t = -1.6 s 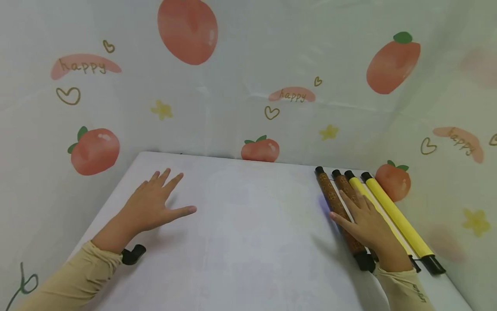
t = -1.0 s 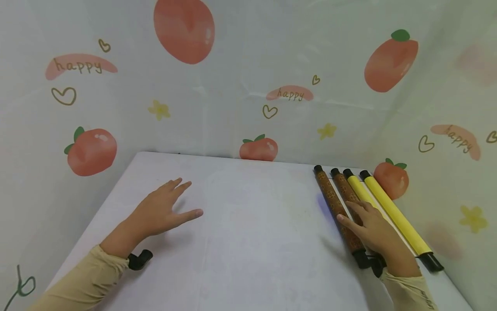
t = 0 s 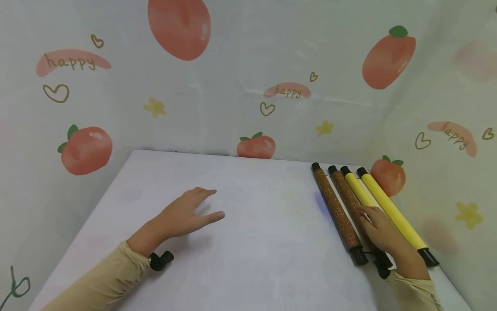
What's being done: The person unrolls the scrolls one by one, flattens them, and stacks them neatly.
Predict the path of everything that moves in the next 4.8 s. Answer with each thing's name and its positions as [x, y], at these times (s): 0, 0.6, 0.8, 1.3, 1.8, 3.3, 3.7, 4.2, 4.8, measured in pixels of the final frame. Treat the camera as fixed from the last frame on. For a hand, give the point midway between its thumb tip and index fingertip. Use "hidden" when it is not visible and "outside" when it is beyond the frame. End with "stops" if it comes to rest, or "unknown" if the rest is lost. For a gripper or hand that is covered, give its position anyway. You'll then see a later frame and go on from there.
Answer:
brown patterned scroll: [345, 209] [345, 209] [345, 209] [345, 208] [344, 208] [341, 207] [341, 208] [337, 207] [323, 206]
left hand: [216, 204] [234, 199] [242, 199] [266, 199] [292, 214] [341, 230] [347, 228] [342, 228] [324, 224]
right hand: [357, 214] [364, 216] [364, 218] [365, 219] [362, 221] [354, 219] [353, 219] [348, 219] [330, 217]

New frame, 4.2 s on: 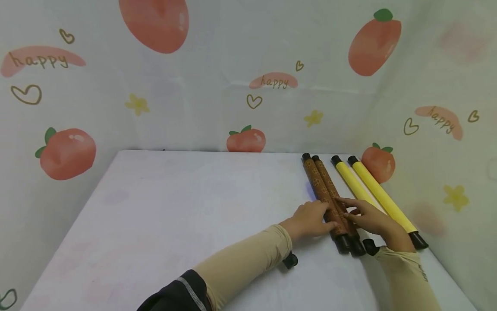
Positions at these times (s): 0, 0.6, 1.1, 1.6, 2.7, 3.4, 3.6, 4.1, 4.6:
brown patterned scroll: [328, 199] [313, 198] [294, 199] [278, 200] [240, 203] [230, 204] stops
left hand: [333, 219] [315, 216] [295, 217] [278, 218] [235, 220] [221, 224] [220, 224] [222, 219] [222, 220]
right hand: [339, 210] [321, 209] [300, 209] [284, 210] [245, 212] [233, 215] [232, 215] [232, 218] [232, 221]

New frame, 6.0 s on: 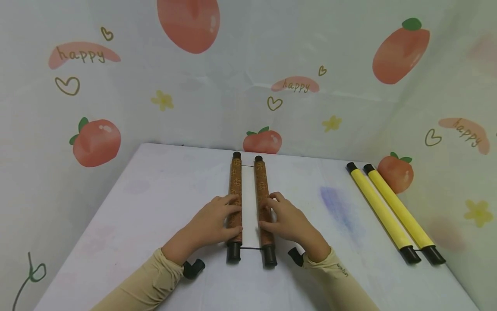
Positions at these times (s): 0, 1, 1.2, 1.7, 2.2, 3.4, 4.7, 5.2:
left hand: [239, 220] [235, 218] [233, 217] [226, 215] [223, 209] [220, 205] [205, 200] [200, 196]
right hand: [258, 217] [261, 213] [262, 213] [268, 209] [273, 207] [278, 205] [297, 204] [300, 203]

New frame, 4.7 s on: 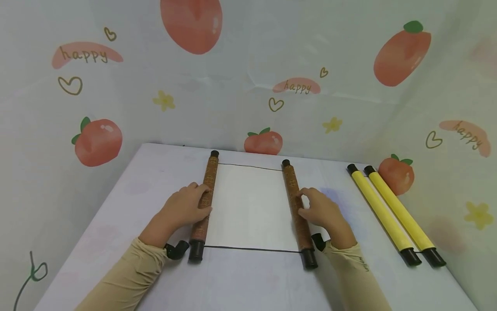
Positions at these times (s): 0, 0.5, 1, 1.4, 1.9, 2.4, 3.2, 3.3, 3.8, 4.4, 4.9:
left hand: [206, 200] [201, 196] [197, 194] [195, 194] [195, 197] [187, 198] [181, 200] [181, 200] [178, 201] [171, 199] [171, 198]
right hand: [298, 205] [301, 204] [297, 204] [302, 205] [305, 206] [309, 204] [316, 208] [316, 208] stops

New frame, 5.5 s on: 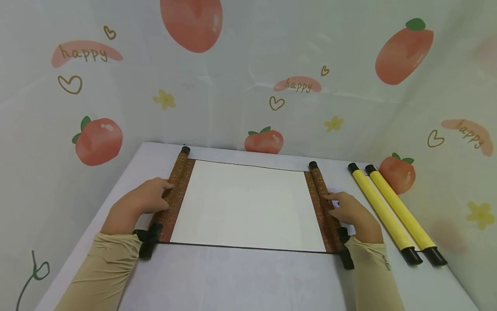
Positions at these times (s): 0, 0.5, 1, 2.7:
left hand: [162, 197] [162, 197] [162, 198] [183, 195]
right hand: [327, 206] [329, 207] [329, 207] [359, 198]

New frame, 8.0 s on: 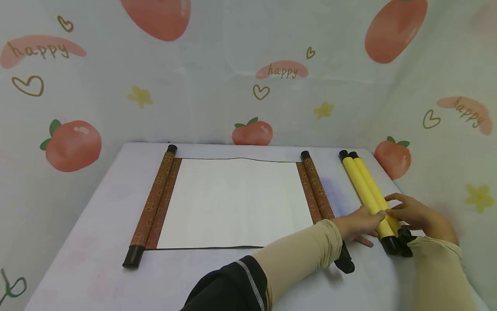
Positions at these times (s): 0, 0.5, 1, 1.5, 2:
yellow scroll: [370, 197] [365, 200] [358, 197] [338, 182] [285, 177]
left hand: [381, 216] [376, 216] [365, 215] [337, 206] [279, 210]
right hand: [387, 208] [382, 213] [372, 211] [345, 198] [286, 203]

